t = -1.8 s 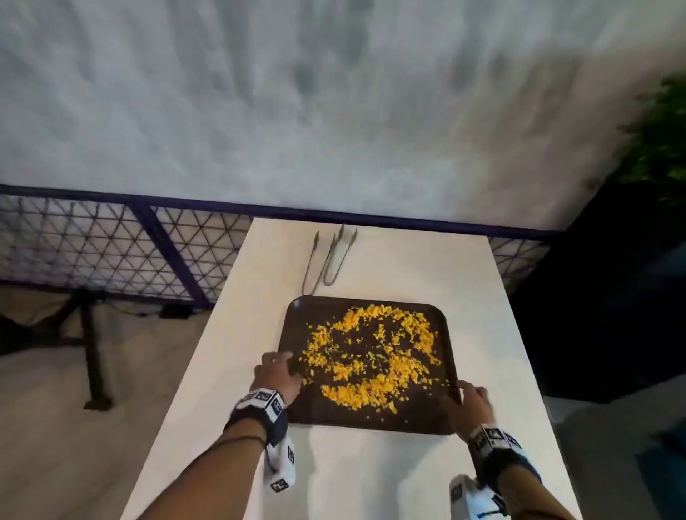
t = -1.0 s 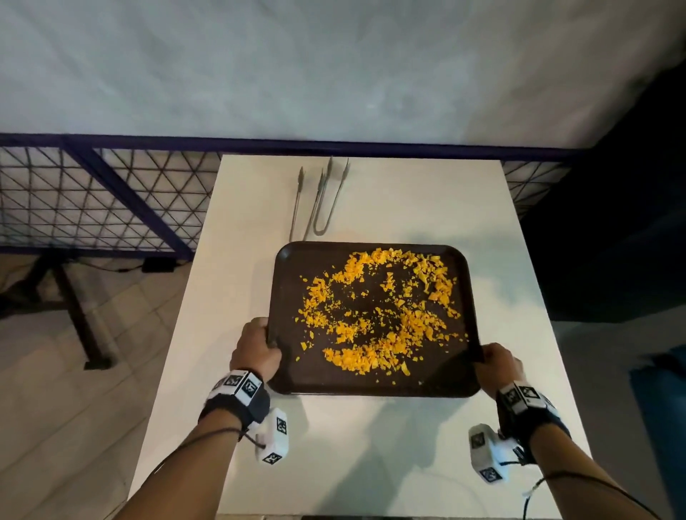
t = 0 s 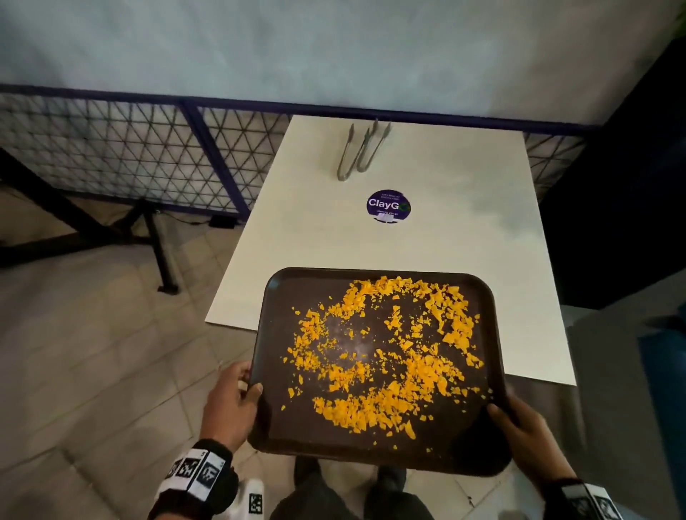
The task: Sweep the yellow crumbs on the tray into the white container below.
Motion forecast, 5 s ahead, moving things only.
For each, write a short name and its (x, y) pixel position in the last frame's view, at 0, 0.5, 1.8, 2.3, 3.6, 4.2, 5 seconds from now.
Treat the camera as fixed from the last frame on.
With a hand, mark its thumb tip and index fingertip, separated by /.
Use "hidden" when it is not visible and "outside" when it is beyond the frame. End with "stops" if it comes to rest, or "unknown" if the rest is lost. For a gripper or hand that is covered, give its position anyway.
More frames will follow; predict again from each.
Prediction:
dark brown tray: (381, 365) (307, 470) (309, 393) (318, 399) (319, 396) stops
yellow crumbs: (384, 359) (311, 459) (312, 391) (322, 394) (299, 382) stops
left hand: (258, 387)/(259, 367) (183, 484)/(186, 463) (241, 406)/(241, 396) (256, 401)/(253, 390) (366, 391)/(368, 368) (370, 393)/(372, 369) (355, 407)/(360, 387)
right hand: (492, 412)/(482, 401) outside/(405, 517) (364, 425)/(358, 418) (373, 422)/(368, 415) (368, 414)/(361, 412) (371, 417)/(365, 414) (373, 419)/(368, 415)

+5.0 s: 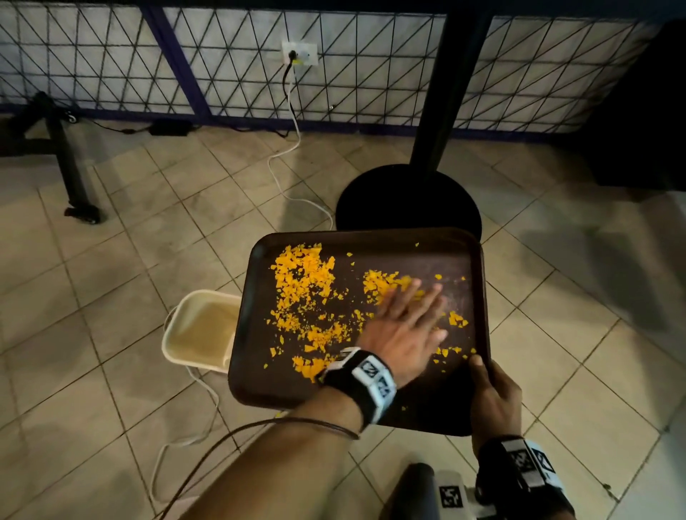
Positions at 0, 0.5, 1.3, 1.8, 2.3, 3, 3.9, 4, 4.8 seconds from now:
dark brown tray: (362, 325) (366, 325) (371, 319) (373, 311) (368, 311) (379, 302) (365, 316) (364, 315) (383, 310)
yellow crumbs: (319, 305) (315, 306) (317, 298) (325, 303) (318, 306) (319, 282) (298, 295) (298, 293) (327, 325)
left hand: (441, 334)/(440, 297) (462, 322)/(455, 284) (444, 357)/(441, 309) (446, 386)/(448, 337) (459, 376)/(464, 334) (393, 380)/(392, 328) (467, 280)/(454, 238) (443, 279)/(430, 239) (315, 249)/(300, 225)
right hand: (474, 358)/(460, 352) (479, 356)/(465, 350) (483, 354)/(467, 350) (482, 346)/(469, 344) (477, 344)/(461, 340) (489, 332)/(471, 339) (476, 343)/(461, 342) (477, 343)/(461, 341) (494, 347)/(475, 345)

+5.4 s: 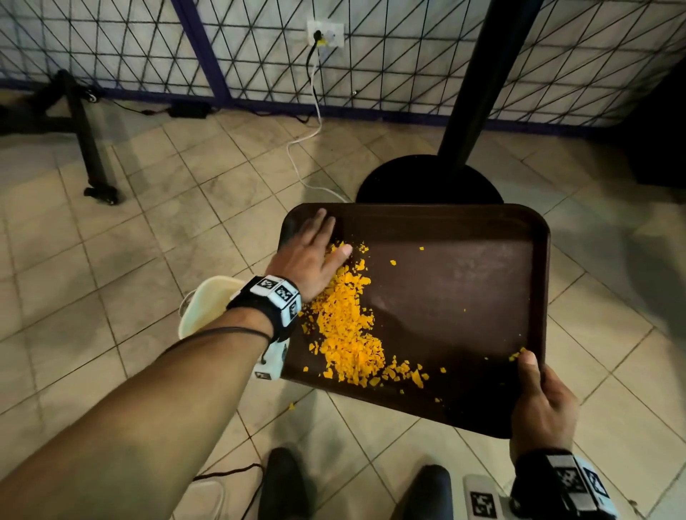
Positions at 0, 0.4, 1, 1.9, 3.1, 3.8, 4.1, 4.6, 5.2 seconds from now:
dark brown tray: (407, 310) (416, 308) (410, 308) (411, 306) (415, 308) (414, 301) (417, 296) (403, 300) (400, 294)
yellow crumbs: (345, 325) (351, 324) (347, 335) (345, 334) (348, 352) (304, 306) (343, 334) (331, 334) (329, 333)
left hand: (346, 247)/(330, 218) (342, 286)/(325, 253) (351, 271)/(332, 238) (325, 299)/(307, 272) (382, 300)/(364, 260) (401, 309)/(388, 267) (339, 267)/(322, 239) (304, 310)/(294, 285) (308, 310)/(294, 283)
right hand: (532, 354)/(510, 353) (532, 354)/(510, 352) (527, 352)/(505, 356) (528, 351)/(507, 350) (532, 355)/(507, 360) (521, 348)/(501, 344) (519, 347)/(494, 348) (507, 346)/(486, 355) (497, 336)/(477, 346)

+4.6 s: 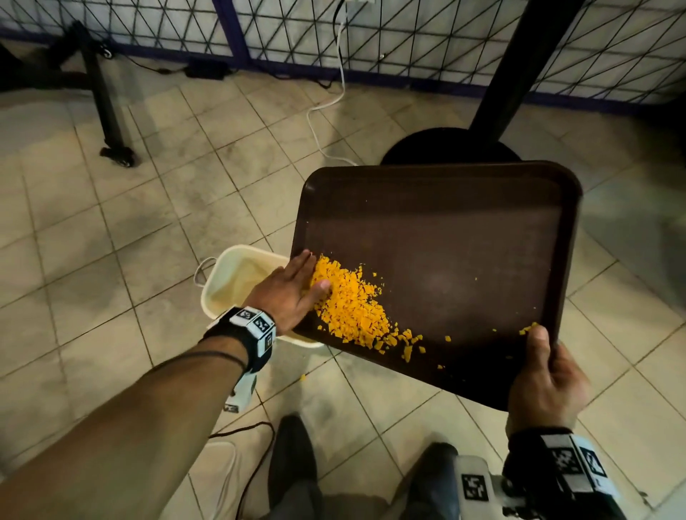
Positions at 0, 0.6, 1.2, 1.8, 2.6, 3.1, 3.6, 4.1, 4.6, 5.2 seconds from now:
dark brown tray: (432, 274) (429, 269) (417, 265) (402, 269) (388, 263) (391, 264) (392, 269) (403, 268) (402, 263) (397, 263)
yellow crumbs: (352, 307) (349, 305) (345, 307) (290, 293) (297, 304) (291, 298) (287, 295) (339, 319) (319, 313) (291, 304)
left hand: (326, 281)/(315, 254) (329, 281)/(314, 252) (336, 298)/(322, 263) (348, 317)/(334, 278) (429, 352)/(428, 300) (383, 348)/(383, 302) (378, 309)/(367, 267) (370, 225)/(351, 196) (310, 230)/(292, 211) (369, 337)/(358, 293)
right hand: (545, 329)/(521, 337) (535, 318)/(511, 326) (525, 315)/(502, 314) (509, 314)/(489, 315) (518, 305)/(477, 316) (526, 308)/(487, 336) (526, 312)/(483, 327) (531, 317)/(496, 343) (530, 315)/(495, 345) (525, 314)/(492, 343)

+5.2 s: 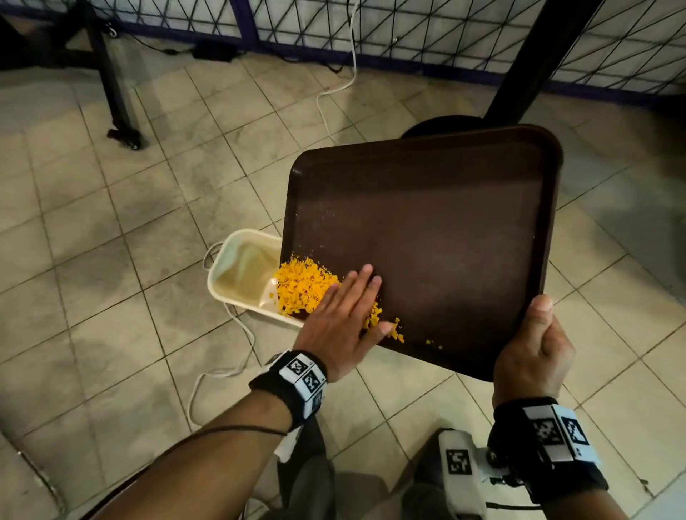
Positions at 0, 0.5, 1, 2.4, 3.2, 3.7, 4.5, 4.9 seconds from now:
yellow crumbs: (307, 287) (303, 296) (297, 294) (288, 286) (308, 268) (305, 278) (288, 294) (269, 292)
left hand: (385, 322)/(374, 278) (411, 362)/(409, 308) (431, 377)/(435, 322) (339, 346)/(351, 312) (311, 279)/(312, 258) (300, 281)/(297, 262) (376, 284)/(356, 244) (333, 289)/(310, 256)
right hand: (548, 300)/(513, 329) (545, 298)/(511, 327) (540, 294)/(500, 316) (538, 293)/(497, 320) (548, 292)/(508, 320) (545, 295)/(510, 327) (546, 299)/(510, 329) (546, 303)/(512, 333)

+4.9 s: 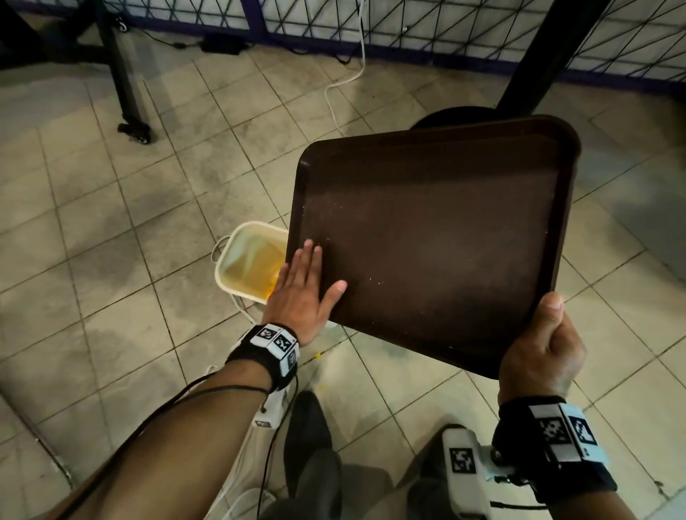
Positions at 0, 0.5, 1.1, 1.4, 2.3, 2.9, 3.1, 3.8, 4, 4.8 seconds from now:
yellow crumbs: (275, 284) (291, 288) (293, 287) (276, 280) hidden hidden hidden (287, 290) stops
left hand: (340, 282)/(317, 248) (416, 316)/(400, 265) (429, 358)/(425, 302) (353, 227)/(328, 199) (374, 206)/(354, 176) (345, 211)/(324, 192) (328, 264)/(306, 247) (402, 344)/(400, 296) (444, 377)/(452, 326) (330, 338)/(328, 305)
right hand: (559, 297)/(523, 328) (557, 297)/(518, 324) (561, 298)/(521, 329) (559, 301)/(520, 330) (557, 297)/(520, 330) (560, 300)/(526, 328) (555, 297)/(519, 327) (549, 296)/(511, 327) (551, 293)/(510, 315) (555, 296)/(512, 321)

